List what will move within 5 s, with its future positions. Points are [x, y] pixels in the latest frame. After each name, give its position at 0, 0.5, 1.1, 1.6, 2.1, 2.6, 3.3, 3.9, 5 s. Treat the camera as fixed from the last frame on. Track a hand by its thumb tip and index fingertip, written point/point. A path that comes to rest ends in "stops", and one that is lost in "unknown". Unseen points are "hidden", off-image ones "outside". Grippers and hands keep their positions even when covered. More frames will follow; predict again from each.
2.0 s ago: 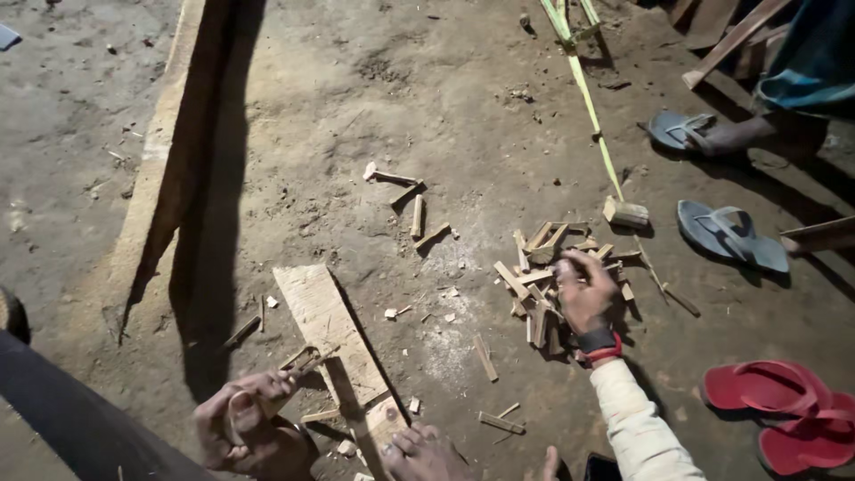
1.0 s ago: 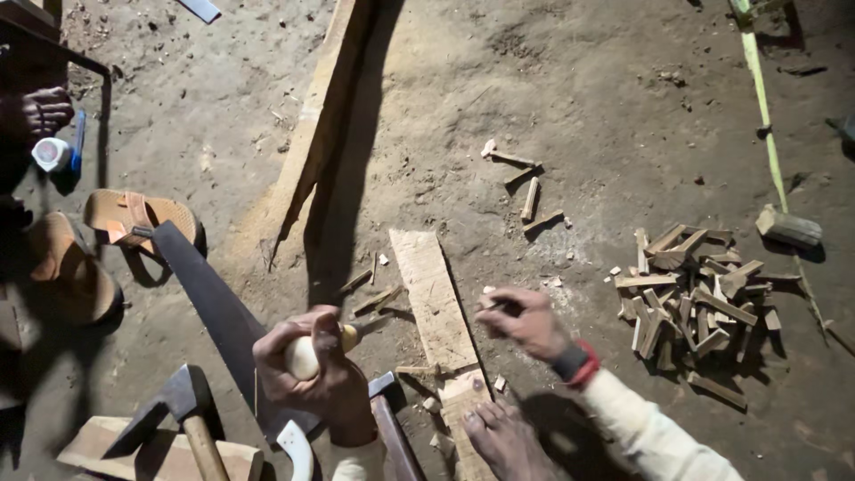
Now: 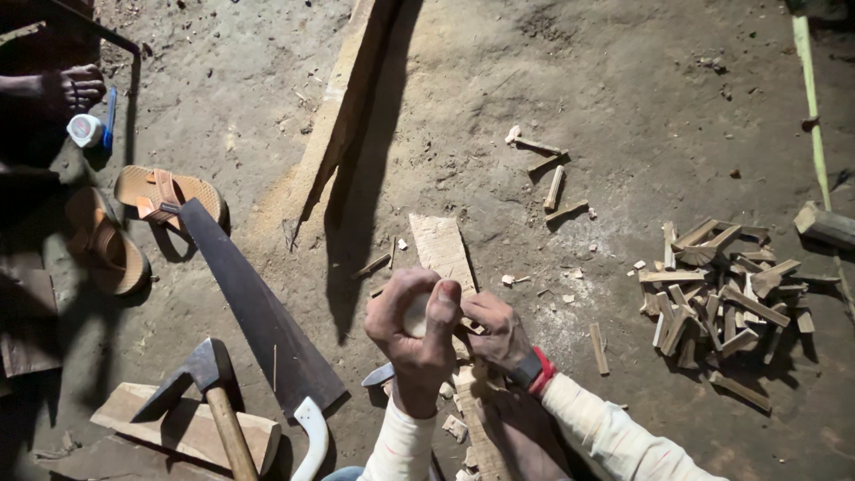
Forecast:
chisel with pale wooden handle: [427, 318] [422, 324] [430, 345] [431, 359] [433, 356] [435, 319] [400, 322] [390, 331] [390, 334]
small wooden peg: [470, 325] [470, 331] [472, 332] [471, 338] [475, 315] [470, 323] [533, 295] [544, 165] [544, 165]
left hand: [446, 283]/[442, 286] [440, 286]/[435, 291] [451, 319]/[451, 315] [456, 333]/[453, 326] [454, 337]/[455, 329] [442, 298]/[439, 294] [378, 303]/[375, 303] [354, 317]/[379, 312] [365, 355]/[356, 319]
right hand: [457, 329]/[458, 306] [457, 334]/[452, 316] [466, 335]/[454, 315] [456, 335]/[445, 311] [460, 331]/[454, 301] [457, 326]/[451, 302] [517, 256]/[521, 234] [606, 364]/[608, 351] [658, 280]/[674, 279]

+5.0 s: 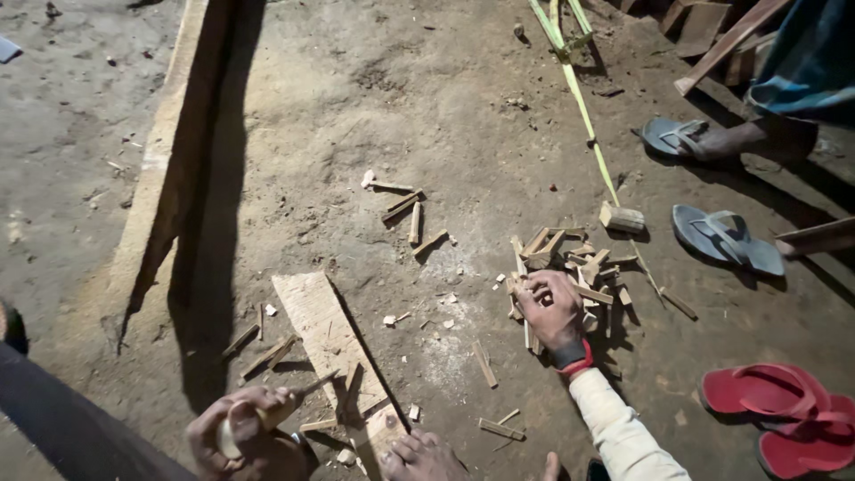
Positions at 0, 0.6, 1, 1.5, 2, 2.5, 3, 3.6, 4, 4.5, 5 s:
chisel with pale wooden handle: [274, 412] [287, 403] [281, 406] [294, 407] [317, 408] [316, 415] [289, 404] [248, 400] [282, 370] [295, 379] [301, 390]
small wooden peg: [532, 290] [481, 319] [462, 317] [324, 202] [319, 250] [350, 298] [352, 303] [344, 351] [354, 357] [363, 358] [369, 349]
left hand: [247, 446]/[228, 407] [263, 395]/[258, 395] [254, 402]/[249, 400] [272, 402]/[268, 402] [322, 389]/[312, 389] [322, 397]/[312, 399] [265, 394]/[267, 399] [233, 379]/[237, 373] [288, 329]/[292, 338] [314, 341]/[308, 343] [315, 337]/[316, 339]
right hand: [519, 286]/[531, 282] [478, 290]/[473, 285] [452, 313]/[442, 302] [337, 225]/[337, 201] [330, 264]/[335, 254] [352, 294]/[356, 288] [340, 314]/[343, 285] [338, 358]/[326, 343] [347, 365]/[338, 353] [347, 367]/[340, 354] [341, 355]/[339, 347]

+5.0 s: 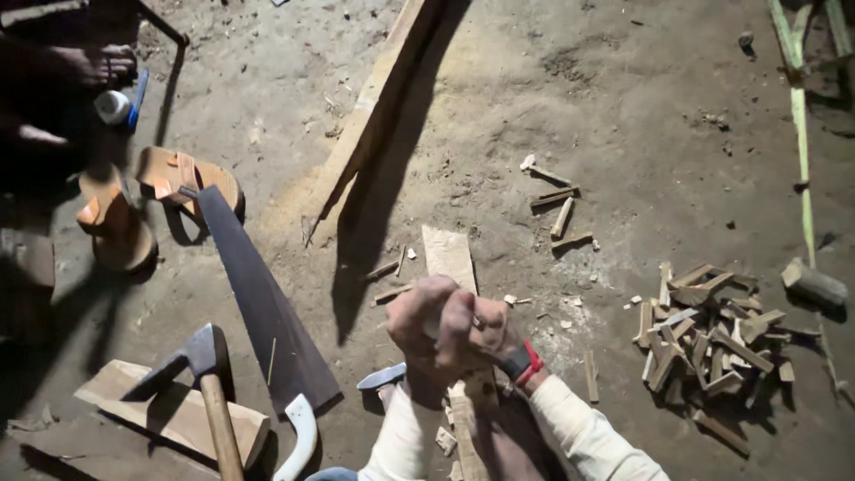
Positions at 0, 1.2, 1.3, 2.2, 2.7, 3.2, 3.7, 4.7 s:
chisel with pale wooden handle: [438, 327] [424, 344] [428, 339] [435, 340] [458, 322] [419, 312] [408, 302] [440, 274]
small wooden peg: [476, 322] [470, 319] [466, 320] [470, 315] [463, 316] [458, 316] [465, 309] [471, 317]
left hand: [463, 288]/[460, 290] [447, 324]/[442, 318] [450, 314]/[449, 308] [463, 325]/[451, 316] [492, 322]/[485, 310] [431, 303]/[432, 299] [416, 301]/[400, 281] [478, 262]/[453, 243]
right hand: [450, 318]/[450, 309] [460, 323]/[451, 299] [458, 323]/[451, 297] [448, 336]/[449, 304] [452, 326]/[451, 308] [449, 321]/[448, 304] [468, 305]/[467, 291] [471, 322]/[466, 306]

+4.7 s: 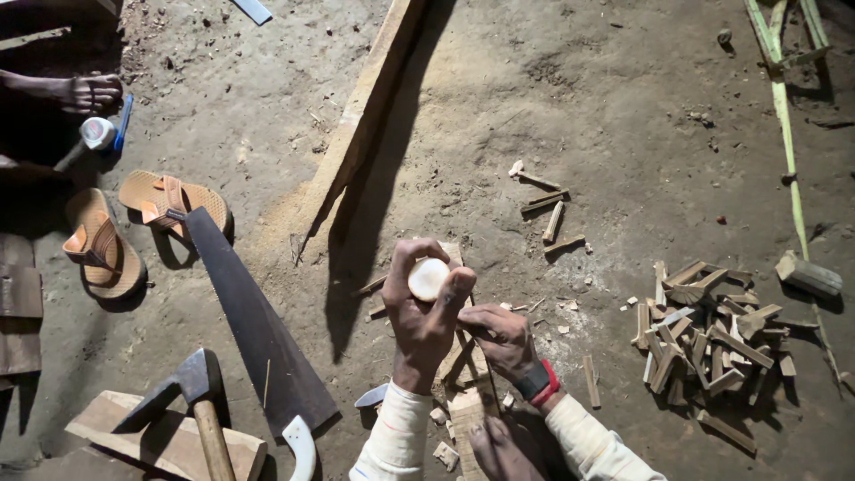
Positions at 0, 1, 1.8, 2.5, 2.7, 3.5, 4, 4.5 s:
chisel with pale wooden handle: [432, 286] [450, 309] [403, 345] [401, 345] [401, 341] [393, 341] [393, 342] [400, 340]
small wooden peg: [466, 327] hidden [538, 298] [574, 205] stops
split sliver of wood: [442, 353] [442, 353] [442, 353] [450, 361] [478, 331] hidden hidden hidden
small pale wooden peg: hidden hidden hidden hidden hidden hidden [666, 324] [572, 350]
left hand: [469, 271]/[443, 254] [492, 301]/[469, 289] [398, 339]/[396, 329] [389, 342]/[386, 330] [392, 340]/[388, 328] [372, 336]/[368, 327] [376, 339]/[370, 325] [382, 335]/[381, 324]
right hand: [469, 331]/[462, 315] [470, 341]/[468, 324] [554, 272]/[552, 265] [455, 354]/[452, 346] [480, 353]/[477, 342] [540, 344]/[546, 338] [642, 350]/[650, 337] [593, 339]/[582, 317]

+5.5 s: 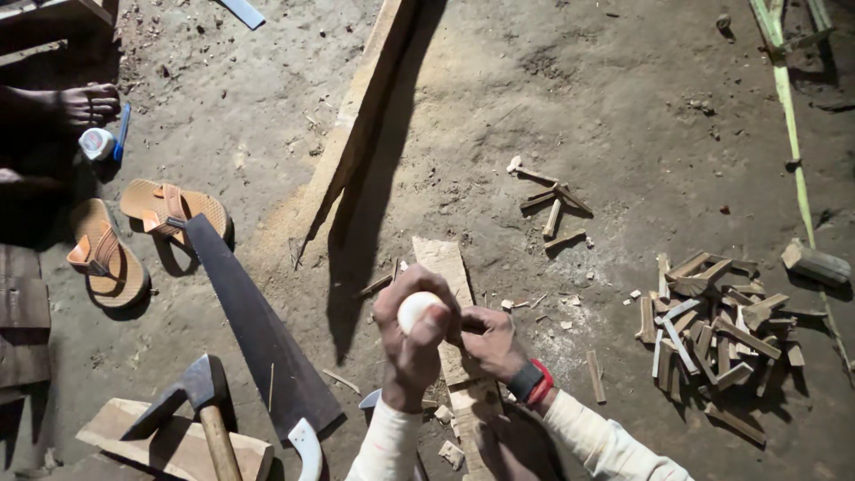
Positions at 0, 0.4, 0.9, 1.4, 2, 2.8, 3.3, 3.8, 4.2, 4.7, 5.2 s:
chisel with pale wooden handle: [423, 318] [438, 306] [453, 316] [457, 317] [450, 346] [468, 349] [448, 348] [412, 334] [410, 348] [398, 354] [413, 325]
small pale wooden peg: [466, 334] [468, 334] hidden hidden hidden hidden hidden [467, 321] [491, 320] [559, 196] [559, 196]
left hand: [440, 305]/[447, 300] [459, 297]/[459, 293] [482, 314]/[474, 303] [487, 316]/[478, 301] [475, 343]/[476, 322] [502, 345]/[500, 328] [456, 292]/[454, 277] [413, 317]/[416, 315] [400, 340]/[407, 333] [372, 354]/[383, 344] [391, 313]/[399, 310]
right hand: [453, 331]/[450, 322] [458, 331]/[460, 330] [456, 340]/[463, 325] [459, 342]/[466, 325] [454, 346]/[456, 328] [460, 345]/[461, 334] [453, 355]/[453, 346] [478, 336]/[468, 303] [505, 302]/[499, 295] [604, 304]/[607, 292] [643, 307]/[655, 294]

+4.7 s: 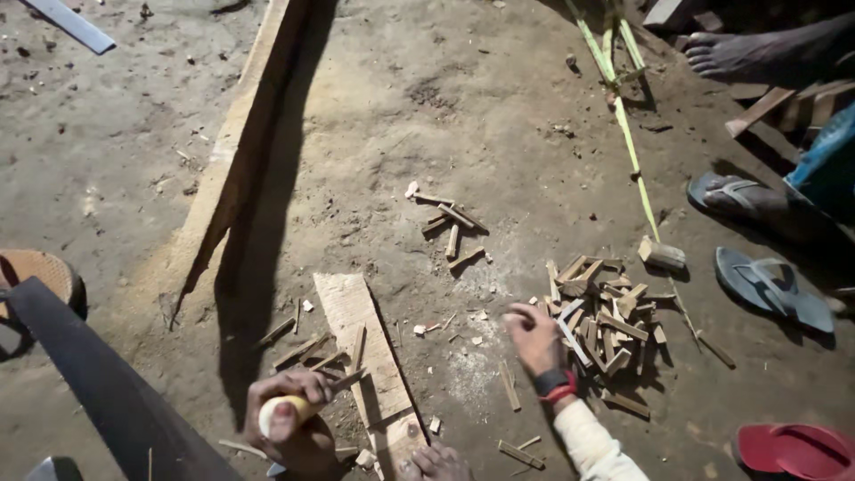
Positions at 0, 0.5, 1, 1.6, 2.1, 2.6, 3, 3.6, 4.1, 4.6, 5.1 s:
chisel with pale wooden handle: [310, 402] [324, 367] [283, 386] [290, 388] [307, 380] [347, 354] [348, 355] [363, 370] [365, 383] [359, 395] [350, 387]
thin wood sliver: [359, 347] [358, 352] [296, 334] stops
small wooden peg: hidden [546, 311] [492, 325] [391, 357] [388, 356] [399, 362] [399, 362] hidden hidden hidden [400, 372]
left hand: [278, 409]/[292, 394] [296, 358]/[306, 353] [263, 375]/[265, 370] [279, 373]/[284, 372] [306, 357]/[318, 351] [364, 331]/[372, 330] [364, 332]/[372, 332] [384, 351]/[389, 335] [385, 369]/[390, 353] [379, 385]/[384, 370] [363, 375]/[376, 355]
right hand: [510, 312]/[511, 300] [542, 309]/[551, 296] [497, 324]/[486, 294] [380, 363]/[380, 335] [380, 367]/[376, 347] [387, 369]/[384, 354] [388, 368]/[387, 354] [390, 369]/[390, 353] [380, 379]/[381, 362] [377, 386]/[380, 366] [381, 372]/[382, 354]

